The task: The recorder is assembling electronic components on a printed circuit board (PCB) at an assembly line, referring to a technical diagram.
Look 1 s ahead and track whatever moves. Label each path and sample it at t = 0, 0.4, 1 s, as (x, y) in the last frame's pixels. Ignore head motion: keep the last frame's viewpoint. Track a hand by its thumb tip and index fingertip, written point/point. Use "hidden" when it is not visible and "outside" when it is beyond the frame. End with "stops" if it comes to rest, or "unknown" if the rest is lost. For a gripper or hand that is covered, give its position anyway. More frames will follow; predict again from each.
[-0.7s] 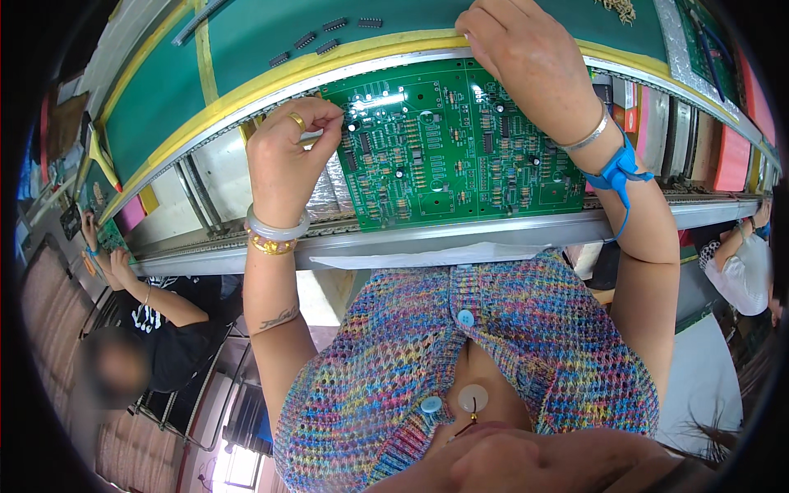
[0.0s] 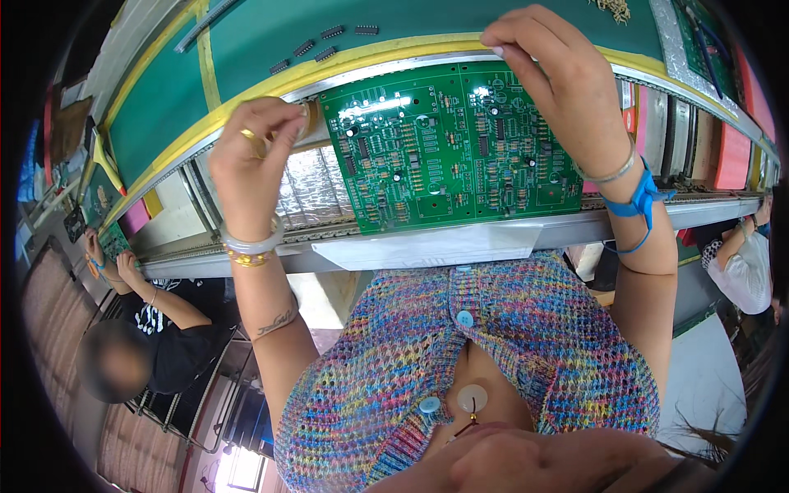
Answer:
left hand: (304, 124)/(301, 111) (376, 4)/outside outside
right hand: (507, 52)/(491, 36) (501, 89)/(499, 77) (499, 95)/(496, 86)

